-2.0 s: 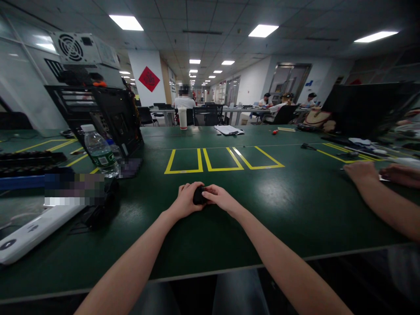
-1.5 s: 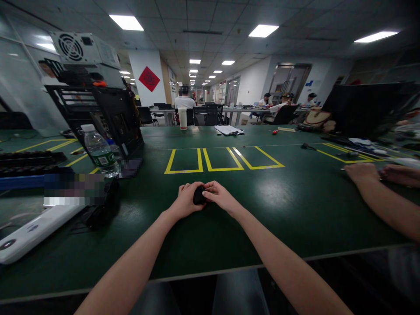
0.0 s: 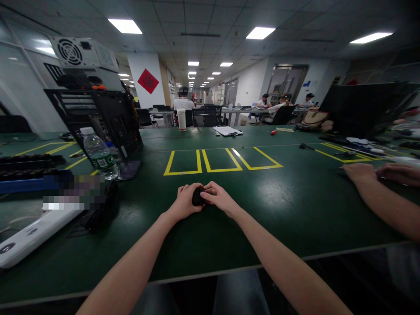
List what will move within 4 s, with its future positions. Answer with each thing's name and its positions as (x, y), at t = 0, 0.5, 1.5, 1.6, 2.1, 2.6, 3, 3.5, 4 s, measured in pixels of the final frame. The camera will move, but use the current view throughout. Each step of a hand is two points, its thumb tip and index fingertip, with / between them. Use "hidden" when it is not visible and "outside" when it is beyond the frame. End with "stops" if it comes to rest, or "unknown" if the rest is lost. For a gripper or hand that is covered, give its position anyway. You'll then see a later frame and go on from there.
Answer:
right hand: (203, 193)/(203, 191) (203, 203)/(204, 191) (203, 195)/(203, 190) stops

